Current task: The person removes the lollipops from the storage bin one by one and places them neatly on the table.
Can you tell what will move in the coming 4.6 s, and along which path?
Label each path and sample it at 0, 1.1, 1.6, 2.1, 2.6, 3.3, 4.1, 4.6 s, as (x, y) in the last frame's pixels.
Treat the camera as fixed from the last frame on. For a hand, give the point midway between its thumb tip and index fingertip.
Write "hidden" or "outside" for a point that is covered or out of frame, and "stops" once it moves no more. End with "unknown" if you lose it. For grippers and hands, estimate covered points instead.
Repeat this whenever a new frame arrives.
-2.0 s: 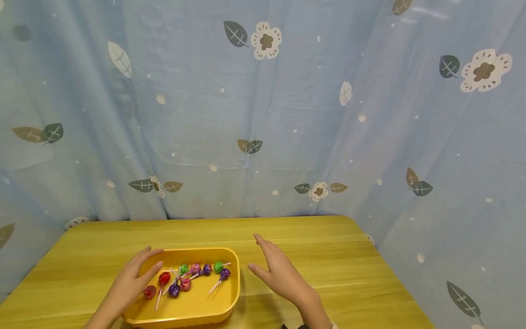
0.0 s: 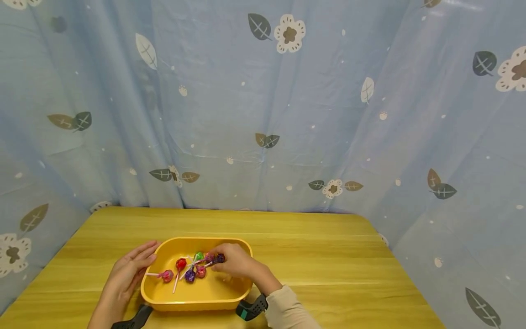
purple lollipop: (219, 259) (216, 266) (222, 263) (238, 250) (252, 245) (270, 242) (272, 248) (272, 251)
right hand: (206, 263) (212, 271) (218, 266) (233, 253) (248, 247) (267, 242) (270, 251) (270, 253)

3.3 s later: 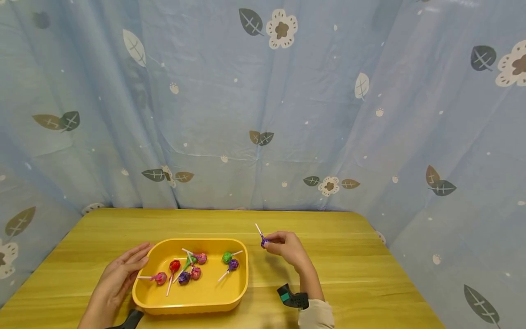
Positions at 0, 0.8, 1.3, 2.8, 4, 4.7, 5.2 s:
purple lollipop: (265, 242) (268, 248) (267, 251) stops
right hand: (262, 242) (265, 251) (265, 253) (267, 247) (229, 241) (201, 254) (192, 259)

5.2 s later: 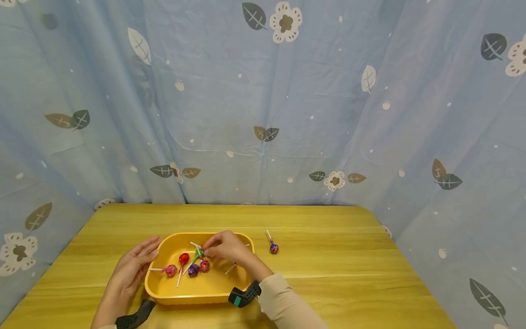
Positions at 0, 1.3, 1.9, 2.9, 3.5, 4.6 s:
pink lollipop: (205, 265) (205, 267) (211, 260) (229, 250) (243, 245) (269, 236)
right hand: (201, 253) (198, 263) (201, 255) (220, 243) (235, 237) (263, 227)

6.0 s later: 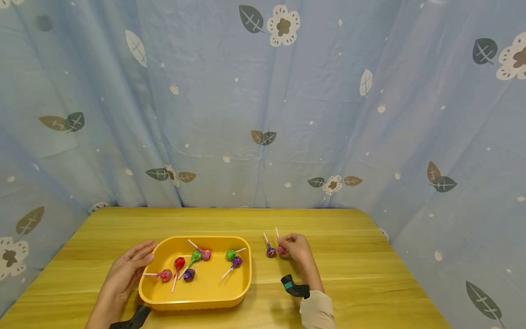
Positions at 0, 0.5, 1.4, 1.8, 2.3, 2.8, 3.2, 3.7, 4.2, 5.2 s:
right hand: (277, 241) (276, 244) (275, 245) (276, 244) (279, 240) (275, 237) (262, 233) (234, 238) (205, 248) (186, 256)

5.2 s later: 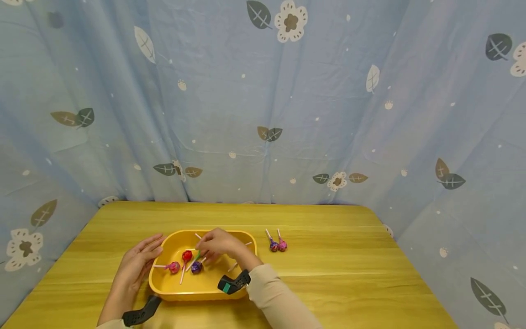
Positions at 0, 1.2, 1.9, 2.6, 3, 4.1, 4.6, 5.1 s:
purple lollipop: (196, 267) (197, 271) (211, 254) (236, 238) (252, 233) (294, 237) (295, 241) (293, 245)
right hand: (193, 250) (190, 268) (204, 251) (230, 234) (247, 229) (291, 231) (293, 237) (293, 241)

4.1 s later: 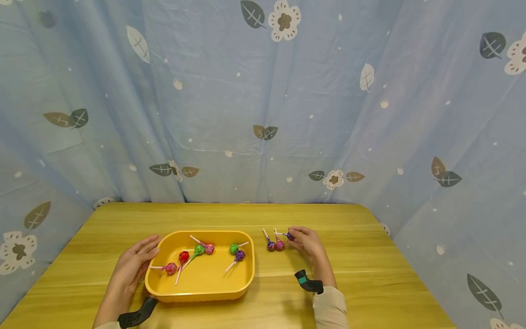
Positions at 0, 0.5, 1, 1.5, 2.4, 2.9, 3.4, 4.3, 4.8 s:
right hand: (287, 230) (290, 236) (289, 239) (287, 241) (288, 233) (270, 230) (240, 230) (208, 239) (205, 248)

